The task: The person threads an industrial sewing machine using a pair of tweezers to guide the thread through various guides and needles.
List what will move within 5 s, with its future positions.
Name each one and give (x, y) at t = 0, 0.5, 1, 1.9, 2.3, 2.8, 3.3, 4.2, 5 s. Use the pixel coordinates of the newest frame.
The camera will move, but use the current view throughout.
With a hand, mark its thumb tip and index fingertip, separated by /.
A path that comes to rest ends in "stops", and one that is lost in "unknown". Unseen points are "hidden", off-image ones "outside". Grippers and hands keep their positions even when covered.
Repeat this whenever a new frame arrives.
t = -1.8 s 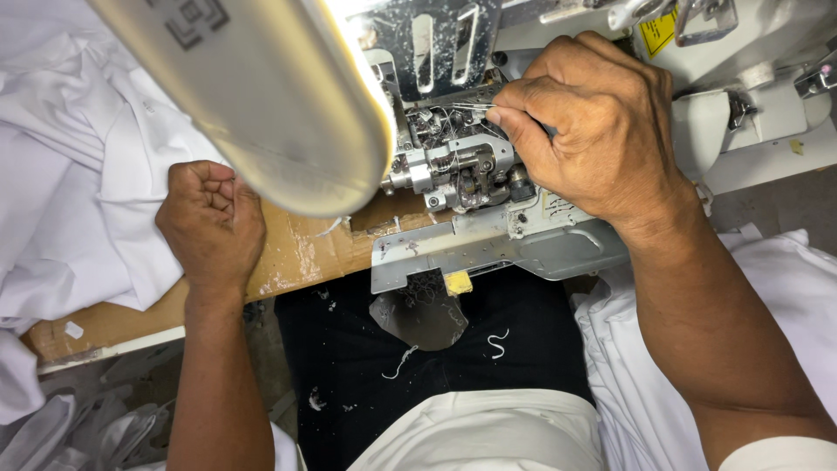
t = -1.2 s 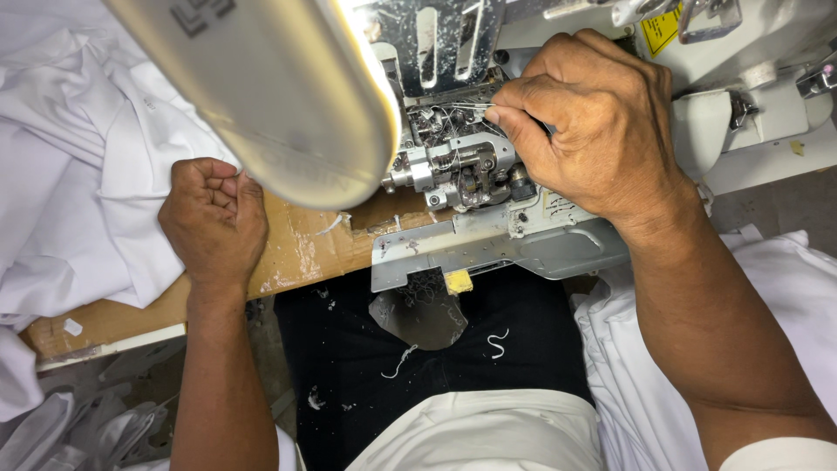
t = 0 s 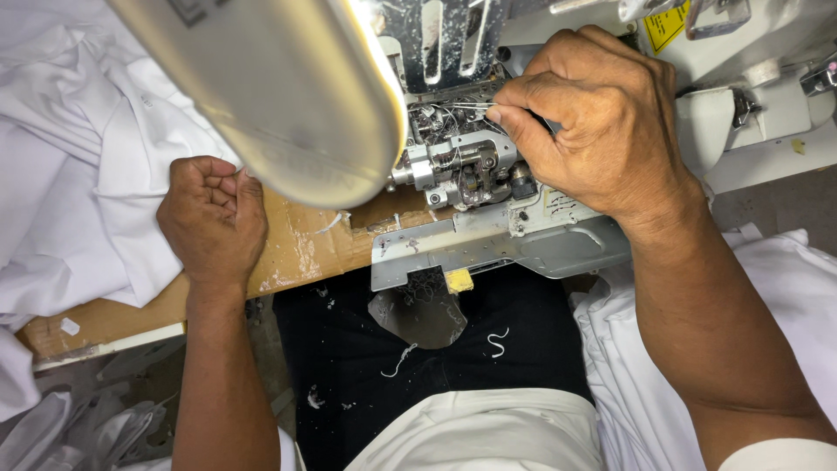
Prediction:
metal tweezers: (484, 105) (482, 105) (479, 104) (476, 106) (482, 105) (479, 106) (487, 106) (493, 104) (534, 113)
right hand: (497, 97)/(509, 110) (490, 100)/(506, 110) (485, 103)/(497, 101) (490, 98)/(496, 109) (496, 99)/(507, 102) (488, 98)/(499, 106) (495, 99)/(508, 103) (494, 104)/(504, 96) (487, 98)/(500, 88)

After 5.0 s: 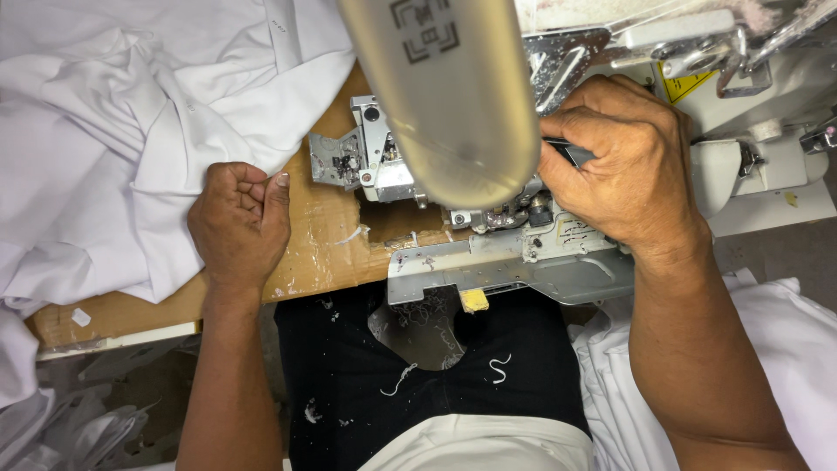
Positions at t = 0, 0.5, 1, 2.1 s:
metal tweezers: (560, 148) (553, 173) hidden (483, 247)
left hand: (281, 173)/(257, 182) (282, 173)/(257, 182) (283, 173)/(258, 183) (450, 239)/(451, 214)
right hand: (516, 131)/(530, 124) (513, 122)/(567, 174) (519, 121)/(562, 171) (499, 246)/(504, 240)

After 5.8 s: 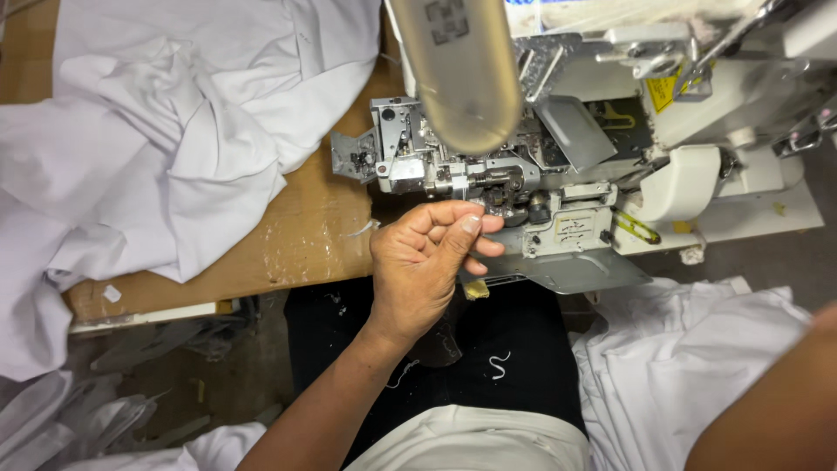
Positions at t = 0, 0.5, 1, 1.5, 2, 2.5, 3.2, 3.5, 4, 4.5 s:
metal tweezers: hidden (534, 233) (524, 230) (519, 230) (527, 174) (505, 158) (478, 140) (468, 133) (516, 162) (519, 184)
thin white thread: (481, 199) (486, 215) (490, 221) (488, 221) (483, 170) hidden hidden hidden (460, 167) (476, 184)
left hand: (475, 218)/(479, 210) (475, 224)/(475, 214) (480, 232)/(480, 219) (479, 227)/(484, 223) (471, 209)/(463, 185) (365, 222)/(346, 198) (385, 148)/(387, 126) (387, 142)/(391, 118) (449, 184)/(436, 141) (469, 195)/(474, 185)

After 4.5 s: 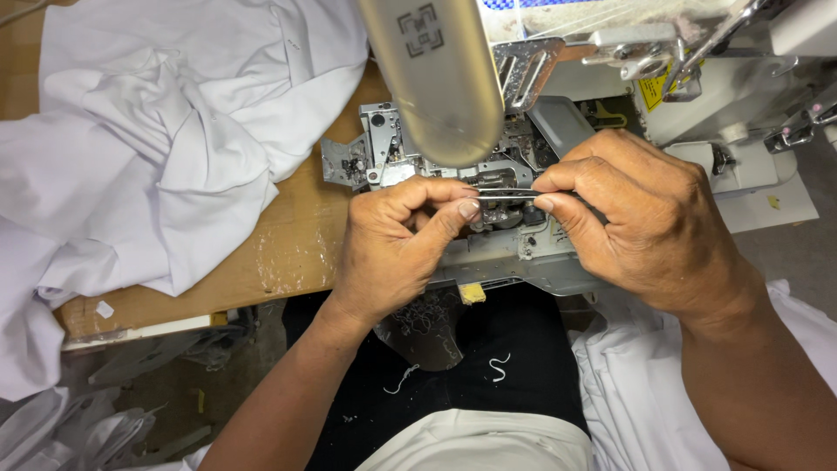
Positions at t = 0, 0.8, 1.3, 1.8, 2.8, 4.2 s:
metal tweezers: (521, 194) (523, 196) (525, 188) hidden hidden (519, 162)
thin white thread: (477, 194) (476, 194) (476, 186) hidden hidden (479, 159)
left hand: (470, 204)/(475, 194) (468, 203)/(472, 193) (464, 203)/(460, 175) (339, 204)/(315, 174) (395, 153)/(397, 131) (264, 164)/(253, 170)
right hand: (539, 186)/(546, 188) (550, 187)/(547, 190) (556, 175)/(559, 185) (522, 137)/(540, 151) (459, 142)/(472, 145) (534, 171)/(547, 160)

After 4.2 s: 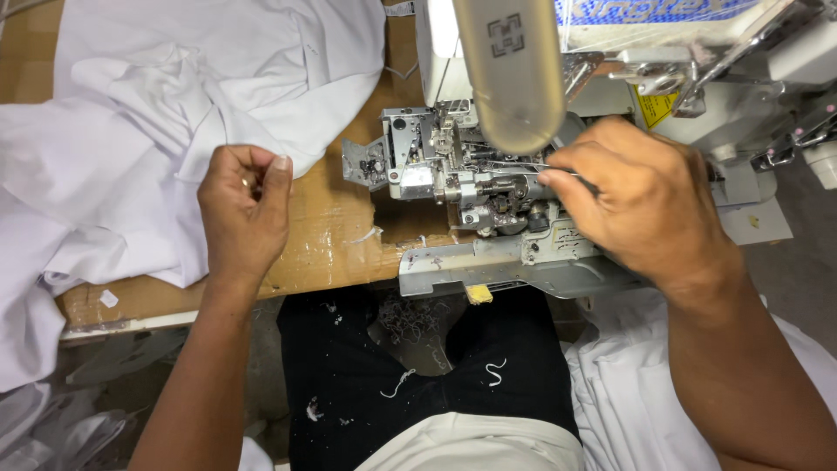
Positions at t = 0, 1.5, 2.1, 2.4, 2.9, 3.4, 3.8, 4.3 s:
metal tweezers: (530, 167) (582, 172) hidden hidden hidden hidden (528, 186) (532, 194)
thin white thread: (492, 164) (480, 158) hidden hidden hidden hidden (491, 185) (486, 185)
left hand: (281, 159)/(270, 164) (285, 180)/(267, 183) (287, 182)/(270, 183) (298, 176)/(278, 174) (408, 163)/(408, 141) (399, 166)/(385, 146) (495, 200)/(497, 165) (476, 197)/(479, 192)
right hand: (543, 177)/(556, 166) (548, 142)/(597, 179) (502, 140)/(552, 170) (471, 146)/(494, 147) (469, 149)/(510, 165) (531, 140)/(580, 170) (544, 176)/(565, 188) (549, 188)/(559, 190)

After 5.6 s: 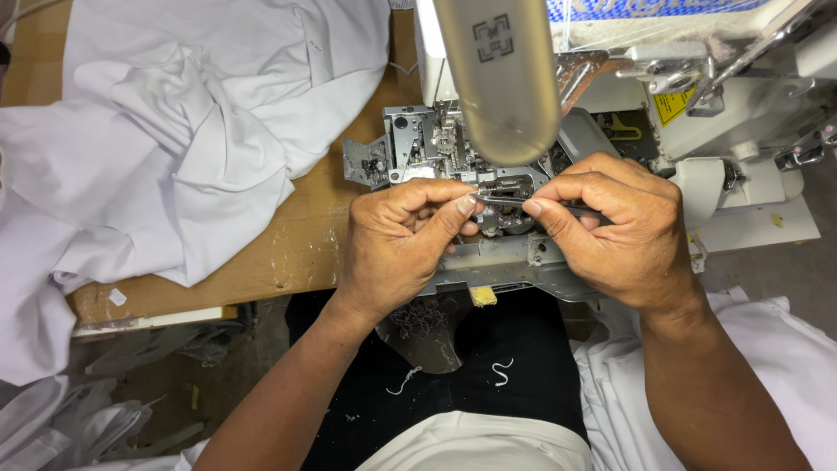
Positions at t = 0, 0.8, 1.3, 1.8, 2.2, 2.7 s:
metal tweezers: (513, 200) (492, 171) (482, 156) (507, 159) (496, 156) hidden
thin white thread: (480, 195) hidden hidden (473, 156) (468, 151) hidden
left hand: (474, 204)/(476, 196) (375, 196)/(350, 163) (387, 172)/(379, 152) (362, 183)/(355, 161) (376, 180)/(369, 162) (395, 167)/(392, 145)
right hand: (529, 195)/(538, 202) (497, 142)/(516, 143) (493, 153)/(551, 180) (523, 158)/(538, 162) (512, 155)/(551, 120) (463, 144)/(481, 146)

